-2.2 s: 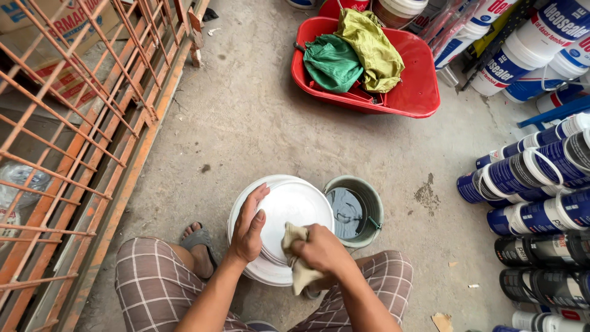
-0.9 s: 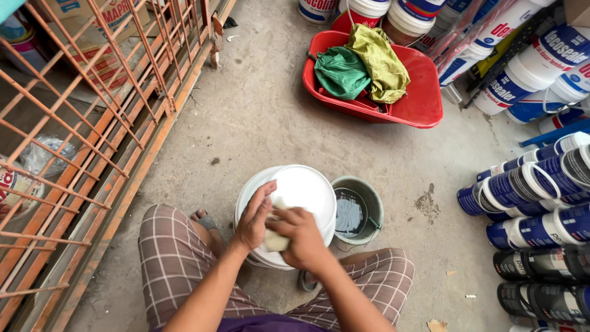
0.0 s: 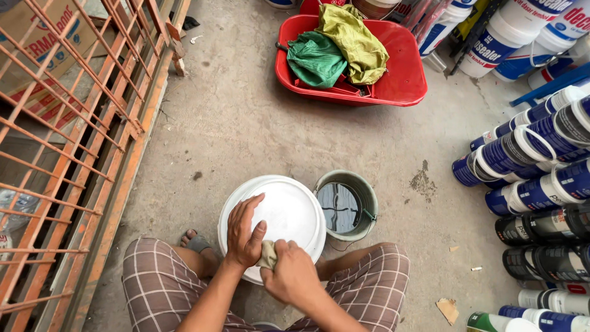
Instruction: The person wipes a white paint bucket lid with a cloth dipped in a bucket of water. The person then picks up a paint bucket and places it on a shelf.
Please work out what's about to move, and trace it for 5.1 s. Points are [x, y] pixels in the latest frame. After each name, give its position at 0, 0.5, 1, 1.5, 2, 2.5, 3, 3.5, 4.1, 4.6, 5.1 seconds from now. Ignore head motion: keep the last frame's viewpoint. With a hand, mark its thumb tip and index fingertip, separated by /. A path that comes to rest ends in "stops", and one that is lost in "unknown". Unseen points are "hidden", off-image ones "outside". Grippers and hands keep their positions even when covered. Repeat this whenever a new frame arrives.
beige wiping cloth: [268, 254] [286, 216] [292, 213] [279, 211] [275, 207] [282, 205] [286, 205] [285, 208] [302, 190] [298, 198] [303, 193]
small blue-labelled paint bucket with white lid: [281, 219] [274, 220] [274, 221] [268, 222] [270, 215] [268, 216] [270, 217] [266, 217] [267, 220] [270, 220] [273, 220]
left hand: [263, 223]/[265, 196] [280, 234]/[273, 208] [272, 229]/[270, 201] [271, 226]/[267, 197] [256, 209]/[268, 196] [269, 220]/[267, 200] [268, 223]/[260, 197] [264, 227]/[264, 203] [279, 209]/[273, 187] [274, 188]/[251, 199] [255, 188]/[250, 208]
right hand: [268, 266]/[277, 259] [285, 227]/[284, 202] [290, 227]/[296, 200] [281, 228]/[269, 208] [274, 221]/[264, 210] [278, 219]/[291, 185] [282, 219]/[294, 187] [280, 223]/[297, 190] [304, 193]/[305, 168] [293, 215]/[306, 189] [293, 197]/[311, 184]

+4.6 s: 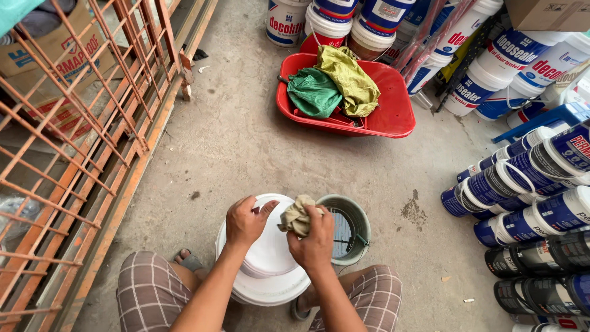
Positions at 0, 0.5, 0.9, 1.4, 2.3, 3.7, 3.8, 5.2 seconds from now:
beige wiping cloth: [298, 215] [303, 211] [309, 220] [245, 205] [251, 200] [250, 228] [253, 250] [272, 213]
small blue-labelled paint bucket with white lid: [270, 235] [273, 235] [273, 235] [269, 238] [269, 237] [272, 232] [274, 231] [247, 245]
left hand: [276, 205]/[253, 215] [258, 204]/[252, 223] [251, 204]/[248, 225] [233, 203]/[246, 191] [235, 204]/[250, 194] [239, 207]/[249, 192] [240, 209]/[250, 192] [254, 247]/[243, 214]
right hand: [292, 231]/[306, 207] [292, 214]/[310, 203] [298, 224]/[316, 216] [252, 209]/[245, 201] [254, 202]/[247, 198] [244, 236]/[241, 223] [256, 258]/[250, 253] [274, 219]/[271, 214]

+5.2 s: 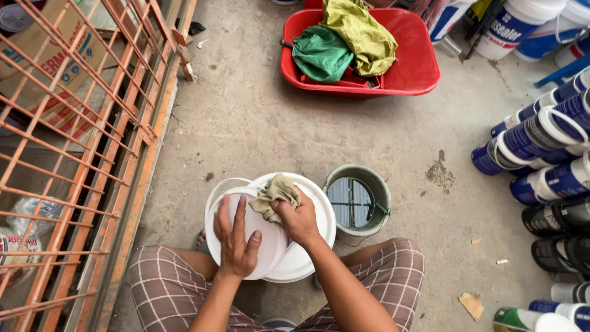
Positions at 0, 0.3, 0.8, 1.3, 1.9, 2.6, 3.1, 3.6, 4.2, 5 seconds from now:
beige wiping cloth: [275, 196] [282, 199] [279, 204] [280, 216] [290, 203] [275, 214] [295, 200] [300, 205] [292, 214] [305, 204]
small blue-labelled paint bucket with white lid: [249, 232] [251, 230] [249, 230] [257, 227] [258, 238] [259, 244] [261, 246] [261, 248] [261, 252] [263, 253]
left hand: [257, 235]/[242, 201] [258, 226]/[251, 195] [261, 221]/[248, 198] [263, 232]/[247, 209] [272, 248]/[261, 221] [273, 262]/[266, 237] [276, 269]/[271, 241] [264, 250]/[260, 243] [273, 253]/[269, 242] [267, 257]/[270, 252]
right hand: [277, 203]/[274, 197] [284, 192]/[280, 201] [280, 204]/[274, 202] [269, 222]/[273, 210] [293, 203]/[284, 204] [272, 219]/[267, 213] [297, 197]/[293, 203] [303, 207]/[295, 200] [299, 216]/[289, 208] [309, 201]/[302, 200]

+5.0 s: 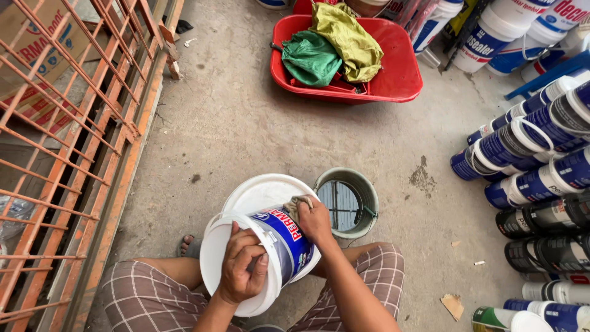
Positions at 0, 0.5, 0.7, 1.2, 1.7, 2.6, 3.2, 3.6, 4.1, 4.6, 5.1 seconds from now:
beige wiping cloth: [298, 206] [293, 207] [296, 205] [302, 207] [322, 219] [291, 221] [302, 213] [293, 215] [285, 222] [282, 223] [289, 227]
small blue-labelled paint bucket with white lid: [260, 254] [262, 256] [264, 254] [263, 248] [275, 248] [269, 262] [271, 261] [271, 263] [267, 270] stops
left hand: [264, 257]/[266, 253] [256, 243]/[248, 223] [253, 227]/[251, 214] [259, 218]/[254, 198] [283, 236]/[283, 225] [259, 254]/[267, 242] [259, 268]/[268, 249] [269, 260]/[276, 247] [274, 299]/[272, 247] [280, 302]/[264, 248] [301, 298]/[280, 257]
right hand: [302, 203]/[294, 202] [294, 207]/[288, 202] [295, 207]/[296, 205] [300, 210]/[303, 201] [319, 220]/[323, 212] [296, 221]/[280, 225] [307, 210]/[302, 209] [292, 212]/[287, 210] [285, 221]/[285, 210] [283, 222]/[282, 212] [290, 228]/[289, 214]

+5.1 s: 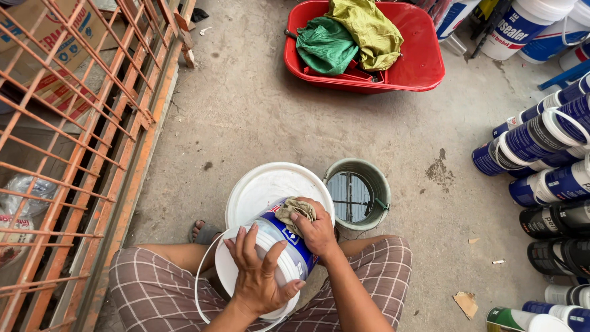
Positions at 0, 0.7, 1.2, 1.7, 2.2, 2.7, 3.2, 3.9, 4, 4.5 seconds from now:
beige wiping cloth: [295, 214] [300, 222] [305, 201] [282, 212] [305, 191] [296, 198] [290, 205] [287, 206] [288, 207] [291, 195]
small blue-labelled paint bucket with white lid: [272, 255] [261, 244] [263, 244] [259, 238] [265, 236] [263, 224] [268, 217] [260, 232] [258, 231] [262, 223]
left hand: [301, 284]/[282, 243] [282, 252]/[275, 245] [276, 249]/[272, 245] [275, 244]/[271, 243] [276, 239]/[271, 238] [285, 223]/[281, 221] [279, 217]/[274, 225] [278, 230]/[273, 233] [276, 234]/[271, 235] [276, 225]/[269, 228]
right hand: [295, 215]/[296, 202] [300, 224]/[308, 207] [301, 207]/[291, 209] [284, 217]/[280, 218] [304, 192]/[299, 197] [291, 204]/[288, 198] [299, 188]/[295, 183] [287, 208]/[282, 202] [290, 205]/[286, 201] [289, 198]/[283, 193]

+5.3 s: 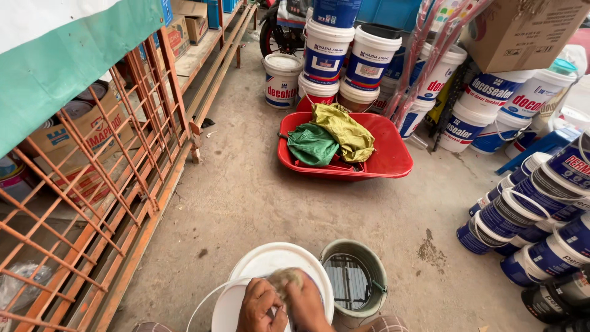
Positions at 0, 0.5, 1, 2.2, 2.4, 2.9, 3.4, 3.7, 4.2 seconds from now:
beige wiping cloth: [285, 280] [292, 272] [286, 280] [275, 294] [294, 271] [299, 274] [315, 280] [289, 286] [301, 272]
small blue-labelled paint bucket with white lid: [261, 308] [268, 312] [262, 317] [263, 316] [265, 319] [265, 319] [272, 314] stops
left hand: [279, 301]/[274, 308] [284, 308]/[278, 311] [280, 305]/[277, 309] [271, 322]/[267, 322] [272, 325]/[268, 326] [271, 301]/[264, 296] outside/[294, 321] [275, 311]/[278, 300] [282, 310]/[283, 296]
right hand: [286, 282]/[280, 275] [295, 270]/[293, 275] [289, 279]/[283, 280] [284, 294]/[277, 287] [293, 269]/[288, 275] [301, 276]/[300, 277] [317, 279]/[314, 276] [296, 286]/[292, 282] [299, 275]/[296, 280]

